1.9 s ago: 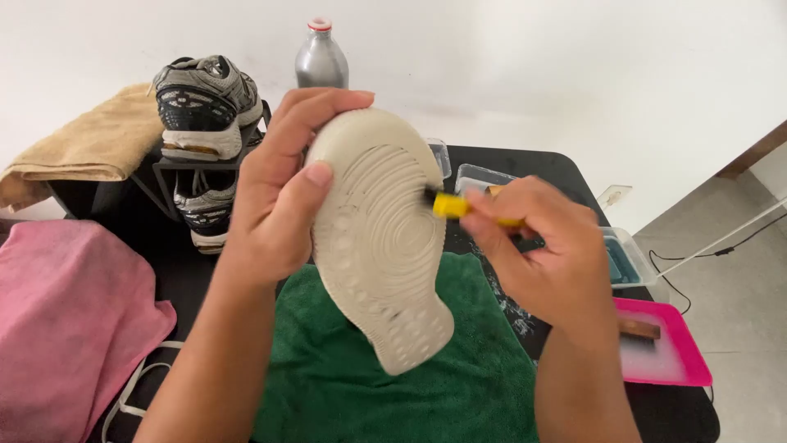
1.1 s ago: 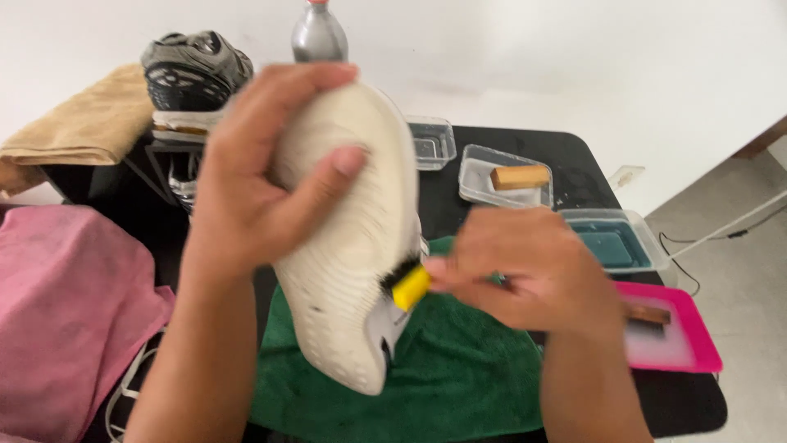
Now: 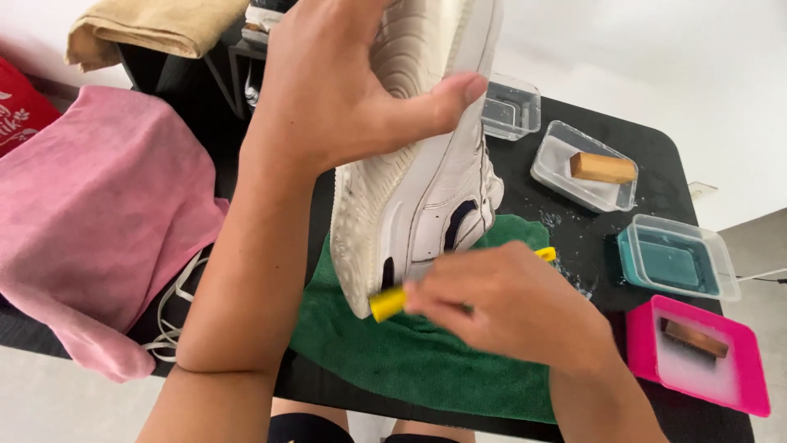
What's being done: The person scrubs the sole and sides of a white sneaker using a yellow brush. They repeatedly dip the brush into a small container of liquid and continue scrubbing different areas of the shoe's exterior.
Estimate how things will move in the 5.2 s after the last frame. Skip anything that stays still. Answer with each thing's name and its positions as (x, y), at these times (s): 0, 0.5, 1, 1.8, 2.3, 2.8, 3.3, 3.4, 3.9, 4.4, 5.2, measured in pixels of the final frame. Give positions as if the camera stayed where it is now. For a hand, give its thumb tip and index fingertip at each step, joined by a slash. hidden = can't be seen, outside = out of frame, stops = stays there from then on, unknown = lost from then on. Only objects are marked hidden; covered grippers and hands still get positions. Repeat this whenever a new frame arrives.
white sneaker: (418, 166) (417, 166) (438, 182) (488, 214) (544, 233) (543, 224) (528, 213) (489, 175) (433, 156) (435, 161) (426, 163)
yellow brush with black bristles: (403, 298) (420, 234) (431, 241) (523, 256) (545, 287) (557, 276) (557, 241) (459, 237) (419, 228) (404, 294) (534, 248)
left hand: (469, 85)/outside (465, 84)/outside (495, 117)/outside (537, 140)/outside (561, 191)/(610, 27) (574, 154)/(618, 41) (586, 122)/(607, 10) (515, 51)/outside (484, 50)/outside (488, 55)/outside (467, 33)/outside
right hand: (412, 307)/(415, 308) (424, 240)/(443, 259) (438, 255)/(451, 268) (532, 285)/(539, 298) (568, 297)/(558, 301) (560, 285)/(604, 309) (553, 252)/(554, 257) (466, 250)/(466, 253) (435, 238)/(422, 244) (409, 303)/(425, 311) (563, 276)/(507, 242)

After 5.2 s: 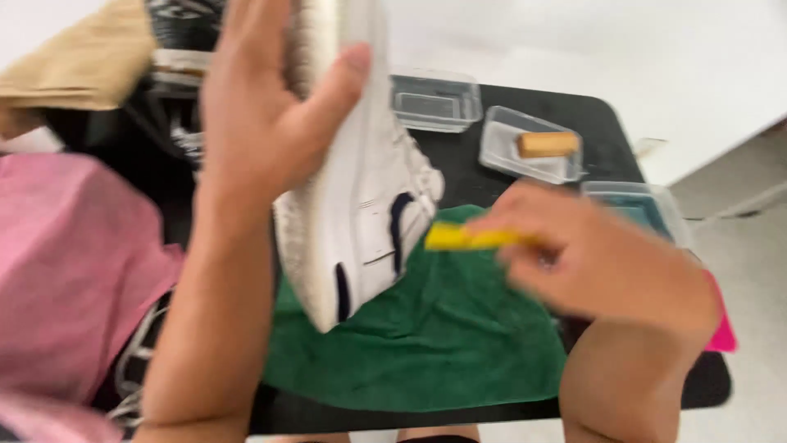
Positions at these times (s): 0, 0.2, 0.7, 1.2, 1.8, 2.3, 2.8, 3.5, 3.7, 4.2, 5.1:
white sneaker: (350, 178) (362, 181) (375, 169) (380, 172) (379, 173) (373, 183) (361, 178) (357, 176) stops
yellow brush with black bristles: (482, 237) (576, 138) (524, 151) (573, 168) (564, 169) (547, 147) (521, 156) (517, 174) (512, 184) (537, 153) (378, 267)
left hand: (357, 48)/outside (368, 52)/outside (377, 70)/outside (376, 72)/outside (373, 70)/outside (379, 65)/outside (367, 53)/outside (376, 56)/outside (373, 57)/outside (366, 51)/outside (360, 33)/outside
right hand: (513, 260)/(456, 237) (596, 155)/(569, 121) (556, 171)/(556, 156) (591, 175)/(580, 167) (588, 180)/(571, 169) (558, 159)/(559, 152) (509, 153)/(520, 147) (523, 177)/(515, 180) (508, 180)/(509, 189) (542, 148)/(549, 136) (390, 271)/(389, 271)

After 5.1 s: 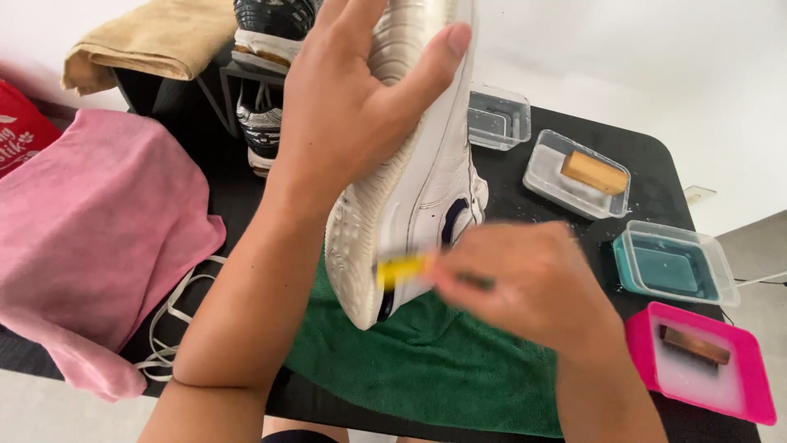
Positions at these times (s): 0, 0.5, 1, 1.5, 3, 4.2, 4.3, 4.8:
white sneaker: (412, 175) (411, 172) (417, 171) (419, 176) (423, 179) (429, 179) (429, 177) (427, 185)
yellow brush with black bristles: (418, 266) (409, 241) (417, 244) (445, 244) (432, 247) (467, 195) (470, 192) (580, 177)
left hand: (452, 37)/outside (451, 34)/outside (464, 43)/outside (477, 58)/outside (476, 64)/outside (473, 62)/outside (469, 62)/outside (472, 75)/outside
right hand: (430, 272)/(428, 272) (415, 250)/(424, 264) (425, 254)/(429, 260) (446, 251)/(456, 244) (439, 251)/(443, 242) (468, 207)/(479, 187) (470, 205)/(481, 184) (586, 188)/(594, 177)

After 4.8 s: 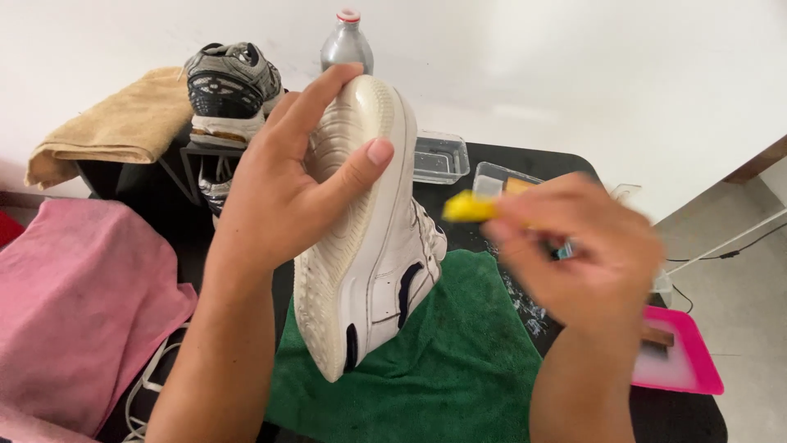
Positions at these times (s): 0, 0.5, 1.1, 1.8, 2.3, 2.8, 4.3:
white sneaker: (366, 234) (360, 230) (361, 228) (383, 246) (406, 264) (410, 263) (443, 267)
yellow brush with black bristles: (486, 210) (405, 241) (408, 239) (447, 217) (486, 211) (484, 225) (587, 223)
left hand: (383, 148)/(356, 71) (378, 141)/(358, 72) (380, 138)/(365, 69) (398, 170)/(412, 91) (420, 187)/(437, 113) (420, 195)/(447, 123) (428, 305)/(482, 167)
right hand: (492, 218)/(494, 209) (412, 255)/(414, 240) (416, 257)/(417, 238) (451, 231)/(466, 214) (490, 218)/(506, 220) (489, 243)/(499, 239) (572, 247)/(537, 249)

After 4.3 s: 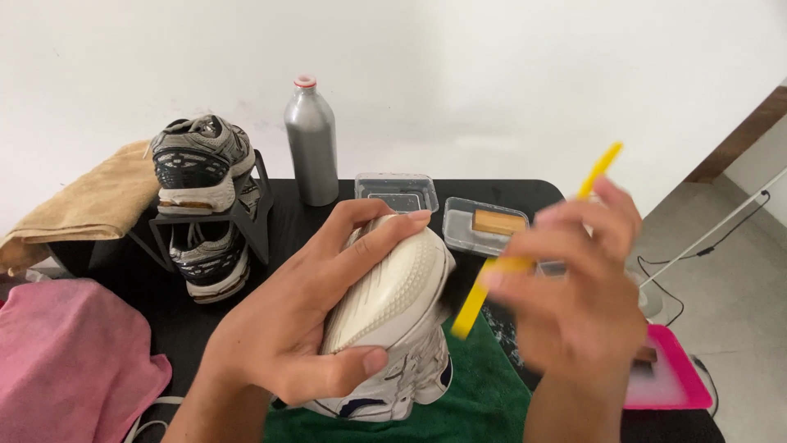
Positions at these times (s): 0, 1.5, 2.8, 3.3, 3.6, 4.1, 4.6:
white sneaker: (391, 314) (393, 341) (310, 321) (247, 321) (294, 306) (281, 324) (260, 307)
yellow brush with black bristles: (523, 255) (524, 332) (436, 276) (404, 326) (420, 314) (399, 284) (374, 295)
left hand: (378, 354)/(420, 216) (408, 425)/(447, 279) (292, 288)/(340, 239) (199, 296)/(290, 246) (278, 296)/(328, 233) (208, 293)/(279, 238) (146, 291)/(225, 235)
right hand: (514, 278)/(483, 284) (498, 361)/(471, 368) (438, 280)/(433, 263) (409, 323)/(408, 300) (424, 322)/(432, 288) (402, 289)/(404, 287) (378, 301)/(391, 304)

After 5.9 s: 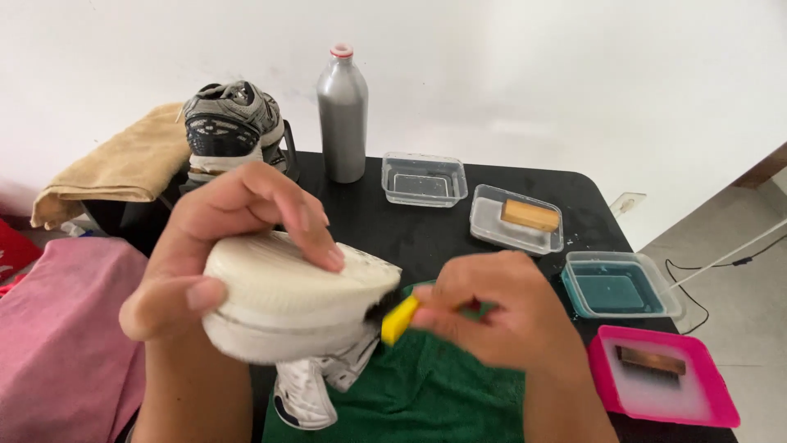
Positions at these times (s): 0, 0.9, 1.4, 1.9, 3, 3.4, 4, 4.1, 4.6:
white sneaker: (305, 314) (311, 313) (309, 313) (305, 315) (311, 325) (309, 329) (333, 315) (343, 318) (340, 316)
yellow brush with black bristles: (405, 311) (423, 254) (398, 272) (433, 307) (399, 314) (472, 235) (414, 274) (419, 277) (455, 250)
left hand: (218, 288)/(300, 237) (225, 274)/(297, 215) (231, 269)/(298, 207) (228, 279)/(300, 212) (239, 291)/(327, 213) (233, 300)/(324, 213) (288, 258)/(324, 179) (304, 265)/(357, 244) (301, 248)/(340, 233)
right hand: (414, 318)/(441, 320) (429, 265)/(444, 275) (394, 281)/(418, 284) (441, 316)/(450, 308) (407, 318)/(414, 305) (482, 251)/(484, 235) (427, 279)/(425, 268) (431, 284)/(432, 269) (472, 278)/(465, 258)

